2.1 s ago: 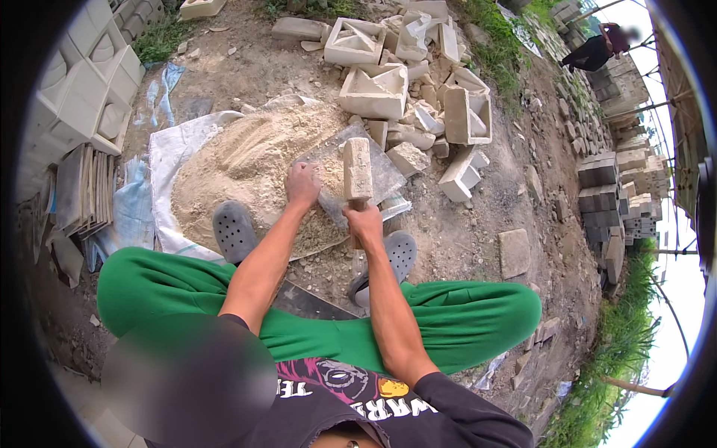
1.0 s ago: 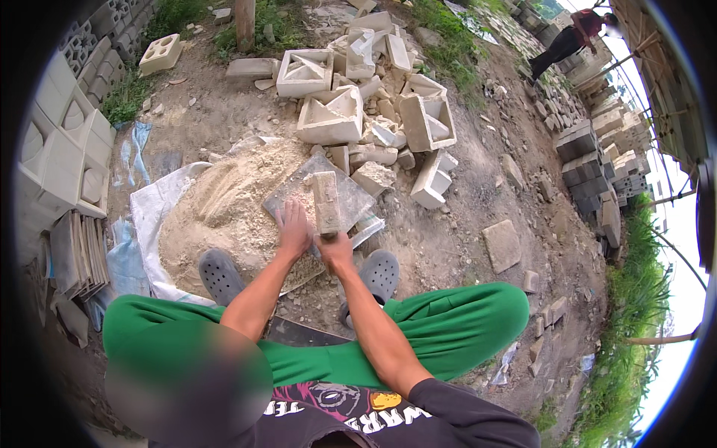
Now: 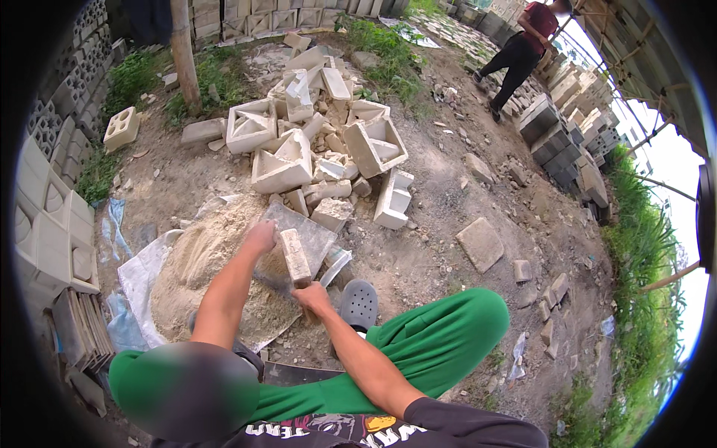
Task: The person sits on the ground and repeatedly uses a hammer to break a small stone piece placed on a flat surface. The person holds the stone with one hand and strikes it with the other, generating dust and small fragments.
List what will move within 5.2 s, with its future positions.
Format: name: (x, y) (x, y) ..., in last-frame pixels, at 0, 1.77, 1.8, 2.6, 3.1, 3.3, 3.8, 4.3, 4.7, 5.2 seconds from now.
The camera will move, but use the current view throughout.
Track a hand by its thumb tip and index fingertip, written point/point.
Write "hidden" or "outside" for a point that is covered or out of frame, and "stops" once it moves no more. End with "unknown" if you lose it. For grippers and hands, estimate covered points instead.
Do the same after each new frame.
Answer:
wooden mallet: (296, 258) (290, 229) (291, 231) (295, 241) (279, 226) (283, 254) (289, 226) (286, 233) (290, 255) (290, 239)
left hand: (275, 235)/(276, 223) (267, 277)/(262, 270) (266, 277)/(261, 270) (268, 261)/(267, 254) (272, 266)/(272, 259) (270, 266)/(268, 259) (273, 266)/(270, 259) (273, 266)/(267, 261) (272, 268)/(269, 265) (276, 265)/(272, 266)
right hand: (294, 290)/(305, 291) (279, 268)/(288, 273) (278, 270)/(286, 275) (288, 279)/(297, 279) (278, 267)/(286, 265) (288, 283)/(296, 283) (284, 266)/(294, 267) (285, 273)/(293, 275) (294, 288)/(303, 289) (287, 279)/(295, 279)

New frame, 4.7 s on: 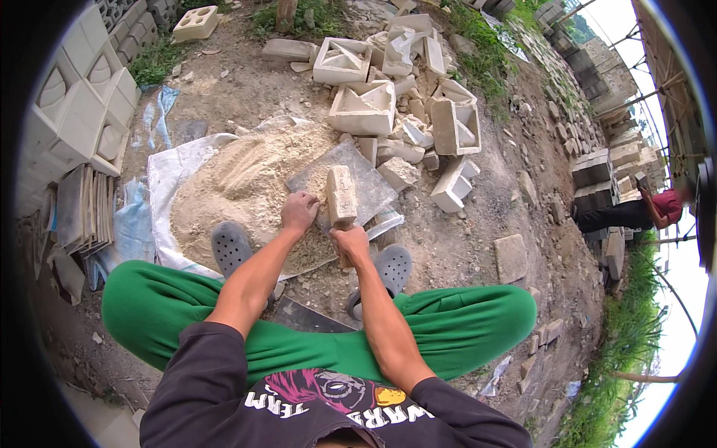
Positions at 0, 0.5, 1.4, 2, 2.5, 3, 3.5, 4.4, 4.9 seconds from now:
wooden mallet: (342, 197) (352, 181) (342, 194) (337, 195) (333, 183) (347, 168) (346, 166) (334, 203) (362, 167)
left hand: (319, 203)/(316, 200) (324, 202)/(319, 202) (322, 201)/(319, 200) (316, 203)/(315, 198) (310, 200)/(310, 194) (305, 211)/(305, 206) (309, 212)/(308, 207) (306, 224)/(307, 209) (324, 228)/(308, 206)
right hand: (334, 231)/(341, 234) (334, 220)/(341, 222) (332, 231)/(339, 233) (329, 227)/(336, 229) (330, 219)/(338, 220) (331, 205)/(338, 210) (333, 208)/(340, 210) (328, 237)/(336, 237) (352, 210)/(361, 207)

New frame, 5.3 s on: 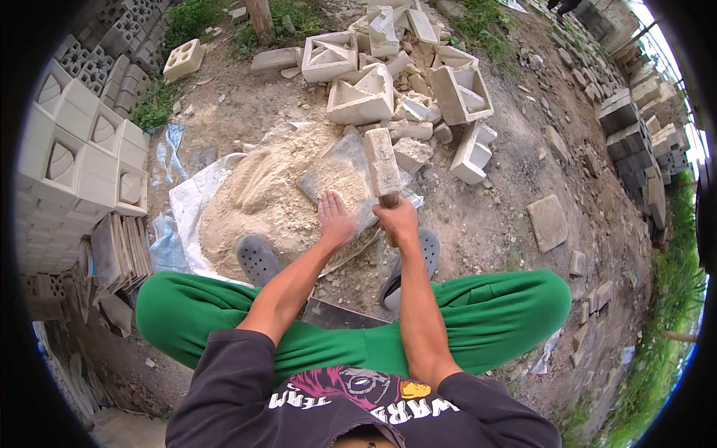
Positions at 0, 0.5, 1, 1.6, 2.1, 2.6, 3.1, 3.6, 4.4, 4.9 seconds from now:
wooden mallet: (382, 165) (379, 171) (363, 184) (360, 176) (366, 175) (360, 186) (386, 186) (374, 190) (367, 160) (348, 183)
left hand: (355, 211)/(332, 192) (342, 191)/(319, 174) (347, 204)/(332, 186) (346, 209)/(334, 189) (346, 207)/(333, 188) (346, 209)/(331, 188) (357, 201)/(341, 181) (341, 177)/(332, 159) (343, 213)/(333, 196) (339, 214)/(328, 196)
right hand: (377, 207)/(383, 208) (370, 210)/(376, 214) (360, 221)/(366, 225) (360, 214)/(367, 218) (366, 215)/(373, 216) (361, 223)/(368, 226) (377, 221)/(385, 224) (368, 226)/(374, 229) (360, 204)/(367, 205) (353, 223)/(362, 225)

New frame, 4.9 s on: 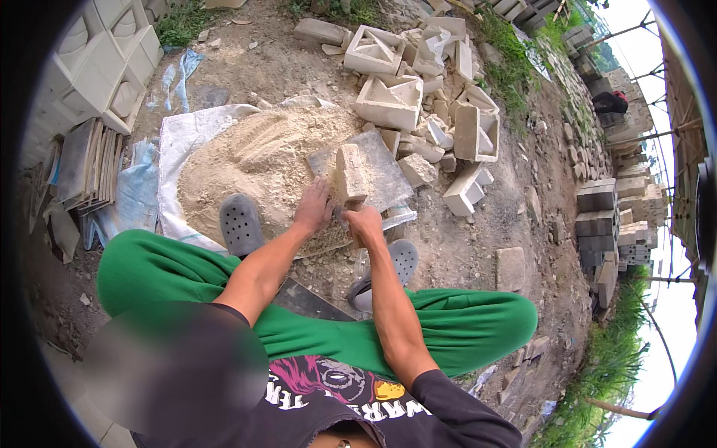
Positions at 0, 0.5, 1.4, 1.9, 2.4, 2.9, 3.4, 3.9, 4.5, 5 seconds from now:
wooden mallet: (352, 176) (359, 180) (374, 165) (367, 166) (358, 173) (347, 179) (375, 185) (381, 196) (383, 190) (383, 152)
left hand: (330, 202)/(325, 181) (333, 205)/(323, 182) (343, 199)/(332, 175) (335, 195)/(330, 175) (319, 195)/(317, 177) (294, 206)/(288, 194) (289, 184)/(292, 180) (283, 186)/(281, 183) (328, 170)/(326, 166) (305, 195)/(301, 194)
right hand: (344, 215)/(351, 220) (349, 217)/(354, 223) (362, 202)/(367, 208) (357, 201)/(361, 208) (347, 210)/(352, 218) (334, 214)/(338, 222) (357, 214)/(357, 221) (358, 216)/(357, 219) (362, 214)/(361, 217) (358, 189)/(363, 192)

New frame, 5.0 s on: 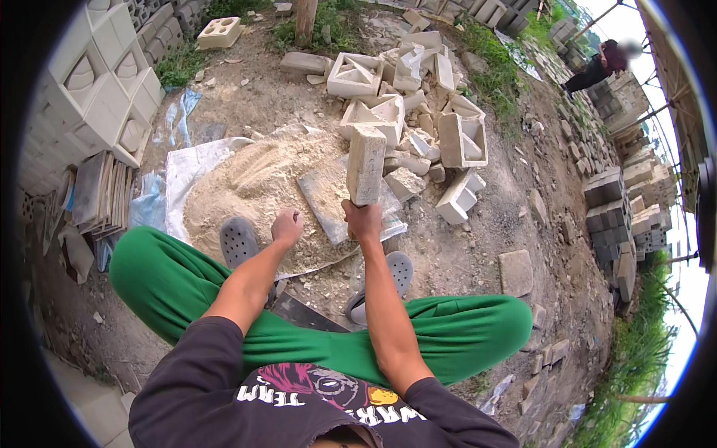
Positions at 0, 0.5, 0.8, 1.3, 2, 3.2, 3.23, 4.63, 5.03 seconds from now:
wooden mallet: (365, 167) (367, 187) (378, 158) (351, 204) (402, 222) (351, 196) (350, 197) (378, 210) (366, 209)
square grey tile: (347, 196) (347, 196) (347, 196) (347, 196) (346, 193) (311, 164) (305, 163) (336, 199) (348, 199)
left hand: (300, 216)/(297, 216) (323, 203)/(320, 197) (330, 200)/(331, 196) (313, 218)/(307, 216) (333, 211)/(325, 223) (285, 176)/(283, 177) (283, 175)/(281, 176) (319, 238)/(305, 229) (321, 240)/(312, 234)
right hand: (345, 205)/(350, 207) (355, 224)/(361, 226) (360, 204)/(368, 206) (338, 235)/(344, 241) (377, 250)/(379, 259) (334, 234)/(337, 234) (333, 237)/(335, 236) (355, 239)/(360, 244) (346, 238)/(351, 245)

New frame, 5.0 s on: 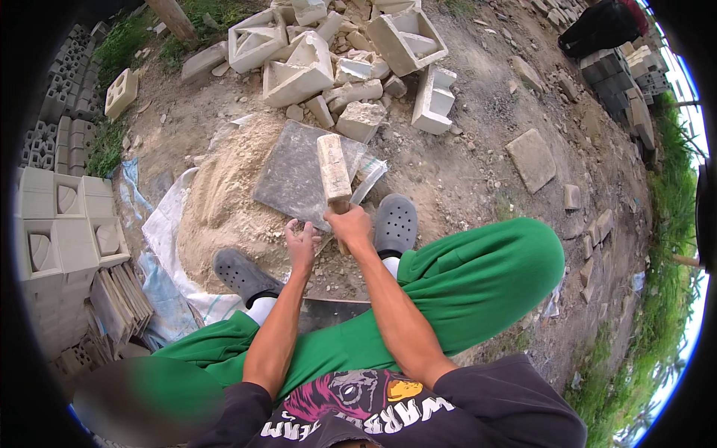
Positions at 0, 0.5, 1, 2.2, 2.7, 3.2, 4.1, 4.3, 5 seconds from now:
wooden mallet: (334, 170) (323, 186) (311, 197) (337, 170) (315, 133) (315, 146) (332, 174) (328, 161) (318, 149)
small white stone chunk: (353, 69) (353, 69) (357, 75) (292, 182) (292, 184) (292, 183) (297, 183) (299, 183) (292, 186)
left hand: (308, 223)/(299, 220) (317, 117)/(312, 115) (348, 86)/(354, 65) (288, 184)/(281, 190) (296, 187)/(274, 190) (295, 186)/(271, 185) (299, 188)/(274, 185) (300, 189)/(275, 183) (292, 189)/(280, 189)
right hand: (327, 213)/(339, 214) (312, 222)/(328, 221) (298, 223)/(312, 222) (333, 210)/(345, 211) (311, 184)/(323, 181) (325, 193)/(334, 189) (338, 210)/(348, 206) (336, 203)/(348, 199) (321, 194)/(330, 195)

